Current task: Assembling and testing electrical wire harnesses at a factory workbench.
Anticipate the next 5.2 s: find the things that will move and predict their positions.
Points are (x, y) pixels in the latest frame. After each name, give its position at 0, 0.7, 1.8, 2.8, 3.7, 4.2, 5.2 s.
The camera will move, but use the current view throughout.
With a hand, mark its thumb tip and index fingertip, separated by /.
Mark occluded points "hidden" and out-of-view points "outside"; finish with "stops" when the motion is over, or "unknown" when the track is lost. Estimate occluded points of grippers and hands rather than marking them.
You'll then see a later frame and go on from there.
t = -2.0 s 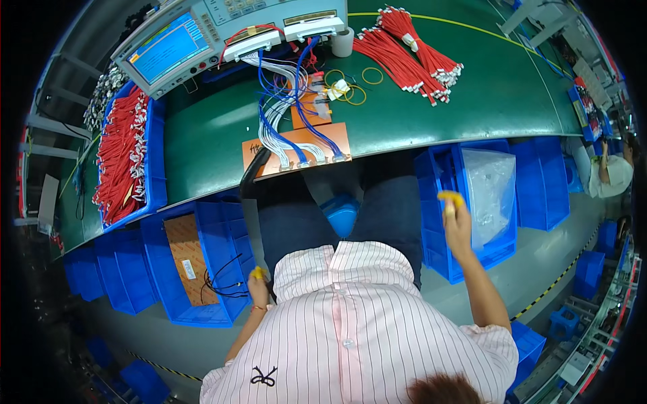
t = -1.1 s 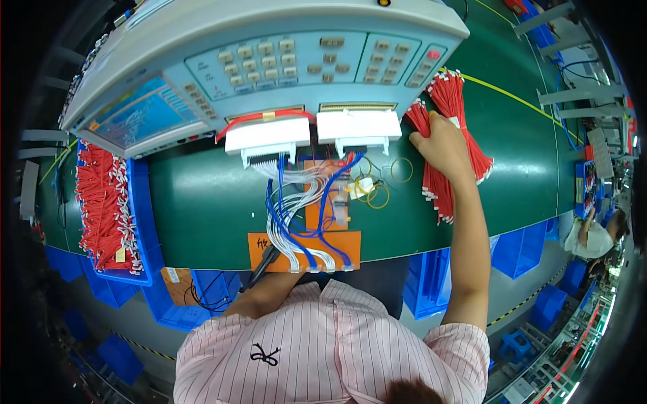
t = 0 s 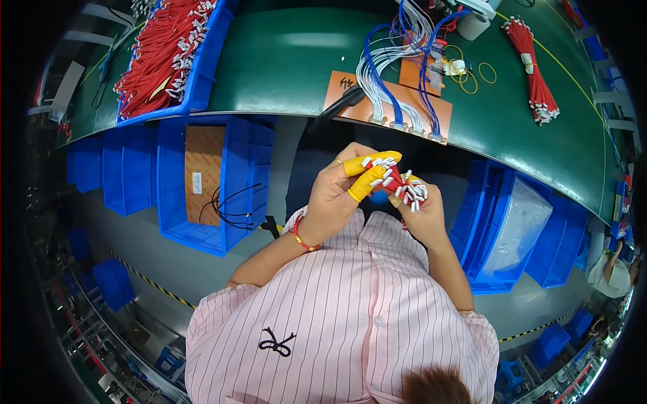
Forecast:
bundle of red wires with white connectors: (402, 188) (424, 196) (462, 206) (444, 175) (448, 168) (442, 167) (437, 197)
small bunch of red wires with white connectors: hidden (394, 172) (418, 185) (393, 183) (394, 188) (397, 185) (384, 175)
left hand: (380, 176)/(393, 162) (370, 161)/(384, 154) (369, 137)/(381, 151) (366, 130)/(382, 139) (368, 131)/(384, 139) (372, 128)/(388, 142) (358, 130)/(378, 138)
right hand: (386, 198)/(388, 189) (401, 191)/(400, 191) (465, 193)/(459, 190) (432, 155)/(425, 155) (438, 147)/(430, 148) (433, 148)/(433, 156) (431, 196)/(427, 190)

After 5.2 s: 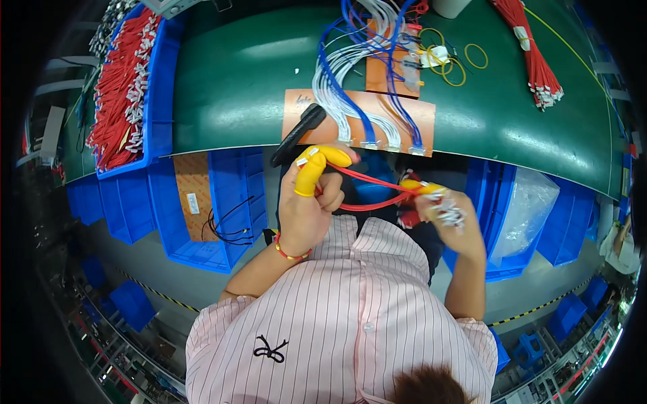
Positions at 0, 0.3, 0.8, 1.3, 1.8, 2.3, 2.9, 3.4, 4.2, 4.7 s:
bundle of red wires with white connectors: (430, 205) (451, 203) (433, 182) (434, 178) (437, 173) (434, 173) (433, 174) (433, 173) (437, 176) (444, 175)
small bunch of red wires with white connectors: (359, 205) (348, 194) (353, 197) (366, 206) (363, 210) (367, 205) (367, 207) (369, 203) (367, 203) (345, 197)
left hand: (324, 158)/(348, 162) (341, 158)/(357, 170) (339, 154)/(351, 169) (332, 150)/(349, 159) (338, 151)/(359, 160) (344, 147)/(362, 166) (337, 156)/(356, 179) (336, 151)/(356, 172) (333, 149)/(351, 170) (310, 137)/(342, 146)
right hand: (420, 212)/(416, 203) (459, 190)/(451, 187) (420, 169)/(414, 171) (419, 163)/(411, 166) (425, 160)/(414, 162) (421, 160)/(417, 173) (417, 164)/(413, 172) (417, 162)/(415, 171) (421, 162)/(418, 171) (429, 172)/(418, 170)

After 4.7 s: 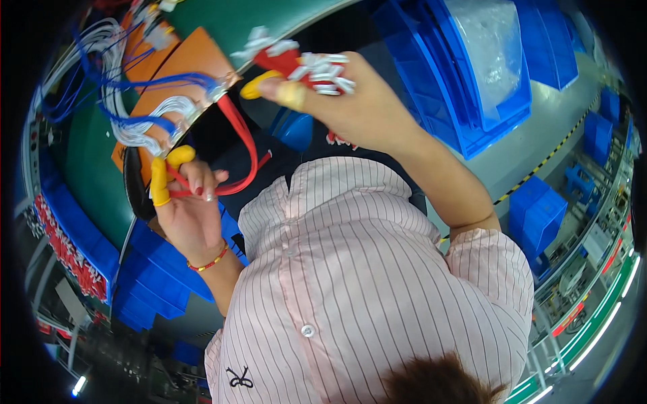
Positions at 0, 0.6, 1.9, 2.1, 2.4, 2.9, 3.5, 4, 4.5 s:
bundle of red wires with white connectors: (303, 76) (235, 79) (421, 158) (454, 200) (415, 148) (311, 125) (258, 147) (269, 152) (343, 95)
small bunch of red wires with white connectors: (231, 186) (231, 180) (248, 187) (248, 192) (244, 185) (217, 192) (207, 197) stops
left hand: (153, 174)/(182, 151) (157, 175)/(177, 157) (239, 165)/(248, 152) (239, 164)/(249, 149) (244, 159)/(250, 146) (211, 179)/(215, 169) (220, 176)/(216, 147) (210, 173)/(216, 145) (184, 179)/(204, 162)
right hand: (267, 95)/(272, 97) (219, 110)/(227, 104) (411, 177)/(416, 166) (446, 211)/(446, 190) (405, 158)/(405, 141) (305, 140)/(296, 121) (243, 177)/(233, 153) (266, 165)/(239, 147) (335, 85)/(331, 85)

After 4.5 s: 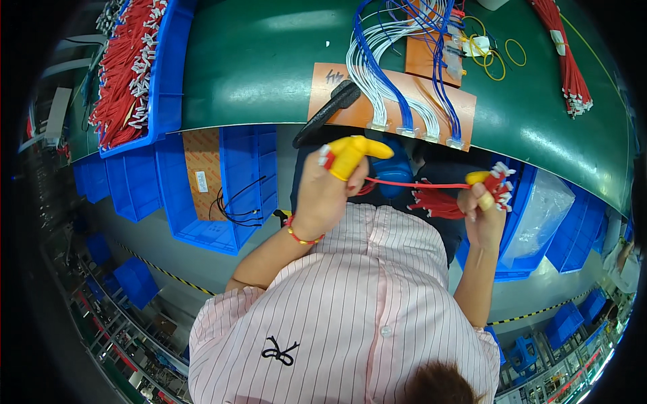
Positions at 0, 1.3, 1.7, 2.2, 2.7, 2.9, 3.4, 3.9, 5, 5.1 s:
bundle of red wires with white connectors: (473, 195) (462, 175) (465, 175) (469, 179) (459, 185) (449, 191) (457, 199) (465, 195) (468, 176) (468, 175)
small bunch of red wires with white connectors: (349, 174) (383, 191) (388, 194) (388, 195) (369, 181) (400, 178) (346, 167) (363, 170) (384, 190) (384, 189)
left hand: (352, 147)/(373, 151) (365, 134)/(385, 142) (366, 136)/(381, 149) (360, 134)/(385, 159) (376, 151)/(392, 165) (430, 186)/(434, 162) (354, 141)/(375, 129) (373, 147)/(384, 152) (365, 137)/(386, 139) (368, 136)/(387, 141)
right hand: (477, 187)/(469, 182) (451, 159)/(443, 156) (457, 154)/(447, 152) (466, 157)/(455, 166) (448, 169)/(440, 166) (425, 185)/(432, 163) (448, 196)/(441, 184) (484, 178)/(472, 175) (459, 154)/(456, 160) (460, 152)/(456, 160)

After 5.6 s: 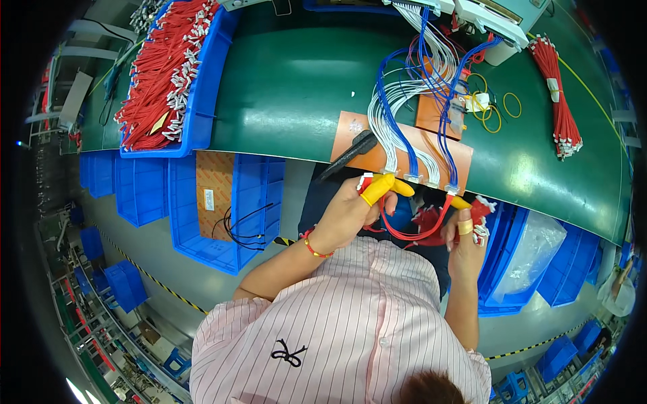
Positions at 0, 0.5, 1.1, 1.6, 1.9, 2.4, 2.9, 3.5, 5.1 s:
bundle of red wires with white connectors: (460, 218) (456, 228) (445, 231) (461, 235) (452, 235) (446, 238) (466, 236) (457, 224) (450, 226)
small bunch of red wires with white connectors: (390, 228) (385, 237) (388, 212) (366, 214) (362, 220) (356, 217) (369, 223) (372, 221) (390, 231)
left hand: (385, 179)/(399, 194) (398, 202)/(411, 210) (412, 216)/(417, 194) (391, 203)/(404, 182) (379, 186)/(395, 171) (364, 179)/(385, 170) (380, 190)/(395, 196) (380, 187)/(394, 189) (419, 213)/(426, 202)
right hand: (462, 207)/(456, 207) (440, 215)/(437, 213) (421, 233)/(427, 215) (465, 231)/(454, 222) (434, 232)/(437, 218) (426, 236)/(432, 222) (493, 220)/(482, 218) (455, 207)/(452, 205) (430, 216)/(431, 208)

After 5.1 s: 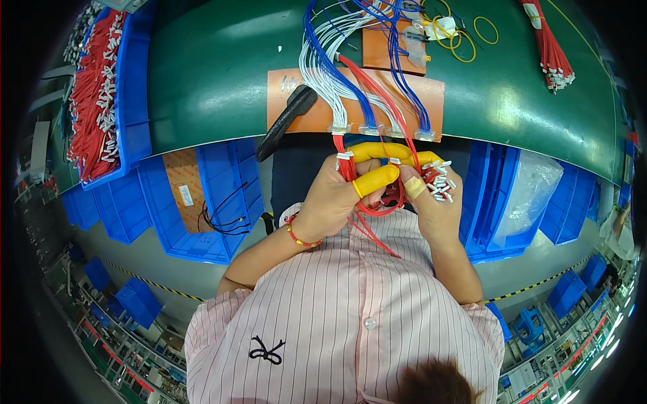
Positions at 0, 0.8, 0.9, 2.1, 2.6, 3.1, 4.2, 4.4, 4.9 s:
bundle of red wires with white connectors: (431, 180) (437, 175) (437, 176) (432, 174) (434, 197) (423, 211) (437, 175) stops
small bunch of red wires with white connectors: (359, 197) (349, 192) (350, 192) (347, 190) (327, 184) (324, 181) (346, 182) (351, 189) (353, 190)
left hand: (389, 172)/(397, 156) (369, 154)/(384, 148) (369, 154)/(383, 148) (342, 137)/(367, 155) (322, 146)/(352, 150) (323, 151)/(340, 150) (335, 142)/(356, 145) stops
right hand: (404, 172)/(405, 161) (430, 155)/(424, 155) (428, 154)/(422, 154) (429, 150)/(422, 161) (423, 204)/(421, 197) (392, 229)/(397, 215) (426, 152)/(419, 151) (425, 149)/(419, 146) (431, 144)/(430, 163)

